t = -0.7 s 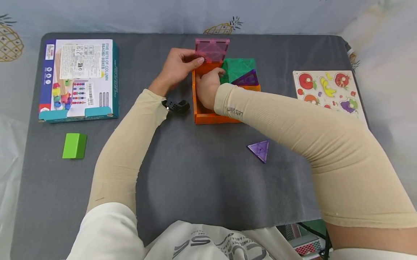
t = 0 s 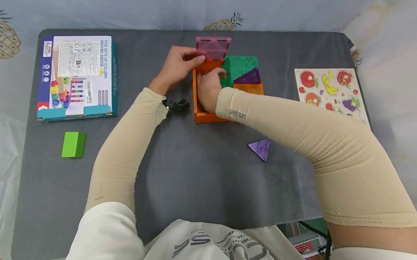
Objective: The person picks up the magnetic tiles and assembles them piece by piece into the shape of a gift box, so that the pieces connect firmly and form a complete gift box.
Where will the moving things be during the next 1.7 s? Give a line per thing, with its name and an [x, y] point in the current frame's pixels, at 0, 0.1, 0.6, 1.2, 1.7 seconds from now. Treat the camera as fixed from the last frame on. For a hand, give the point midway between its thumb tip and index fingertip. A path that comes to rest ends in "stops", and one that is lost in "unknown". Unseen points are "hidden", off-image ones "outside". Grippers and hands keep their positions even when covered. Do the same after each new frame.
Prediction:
pink square magnetic tile: [212, 48] [213, 48] [213, 44] [195, 33] hidden
orange square magnetic tile: [207, 66] [207, 66] [207, 66] [200, 55] hidden
green square magnetic tile: [242, 66] [242, 66] [240, 67] [238, 55] [238, 55]
left hand: [205, 54] [206, 55] [204, 48] [191, 41] unknown
right hand: [203, 85] [206, 86] [209, 83] [207, 72] unknown

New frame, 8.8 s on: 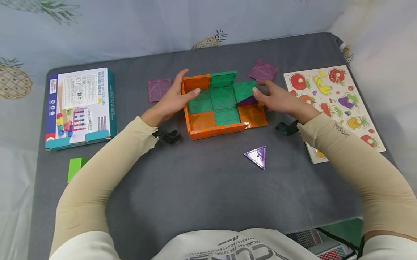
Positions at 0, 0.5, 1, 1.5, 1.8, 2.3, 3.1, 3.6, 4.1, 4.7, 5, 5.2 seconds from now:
purple triangular magnetic tile: [250, 100] [253, 100] [275, 88] [279, 96] [282, 101] stops
right hand: [257, 84] [250, 82] [278, 101] [264, 93] [251, 94] [253, 93] [252, 91] [246, 92] [240, 94] [249, 98] [258, 114] [258, 119]

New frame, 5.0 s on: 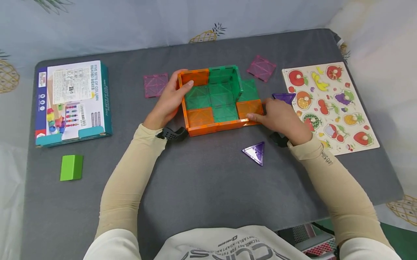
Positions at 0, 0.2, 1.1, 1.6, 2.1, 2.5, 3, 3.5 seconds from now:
orange square magnetic tile: [250, 111] [250, 111] [251, 111] [255, 111] [263, 109] [247, 94] [241, 88] hidden
green square magnetic tile: [237, 82] [237, 82] [237, 82] [237, 82] [237, 82] [237, 82] [242, 70] [245, 90]
right hand: [256, 111] [256, 115] [261, 116] [261, 113] [264, 109] [251, 93] [249, 83] unknown

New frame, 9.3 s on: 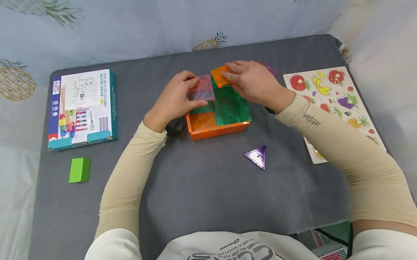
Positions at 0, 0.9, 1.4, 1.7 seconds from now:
pink square magnetic tile: [270, 70] [270, 70] [261, 73] [262, 54]
orange square magnetic tile: [224, 75] [226, 84] stops
left hand: [204, 91] [202, 88] [192, 79] [187, 77]
right hand: [227, 77] [242, 68] [262, 68] [266, 51]

